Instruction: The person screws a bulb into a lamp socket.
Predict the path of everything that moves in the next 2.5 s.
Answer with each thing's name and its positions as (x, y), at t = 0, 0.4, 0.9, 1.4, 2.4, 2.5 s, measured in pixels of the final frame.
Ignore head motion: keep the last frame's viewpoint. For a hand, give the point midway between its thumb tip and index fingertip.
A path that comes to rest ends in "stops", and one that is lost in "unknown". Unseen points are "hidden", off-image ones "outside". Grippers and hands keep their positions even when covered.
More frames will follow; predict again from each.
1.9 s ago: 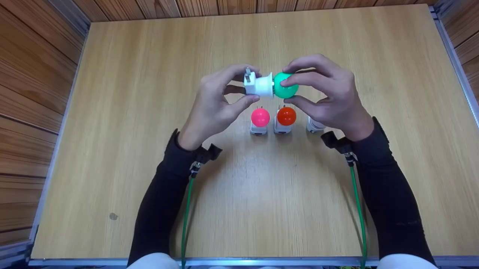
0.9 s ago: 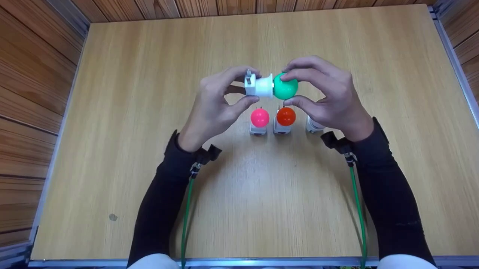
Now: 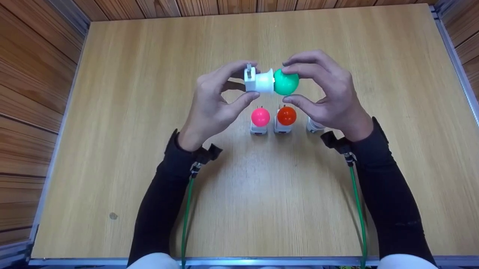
green light bulb: (286, 81) (285, 81) (287, 78) (283, 79) (251, 79) (245, 82)
white plug-in lamp socket: (260, 81) (258, 80) (269, 88) (267, 91) (245, 91) (240, 94)
left hand: (261, 80) (258, 77) (260, 79) (272, 94) (250, 93) (246, 95)
right hand: (288, 84) (288, 81) (289, 77) (287, 79) (313, 64) (318, 64)

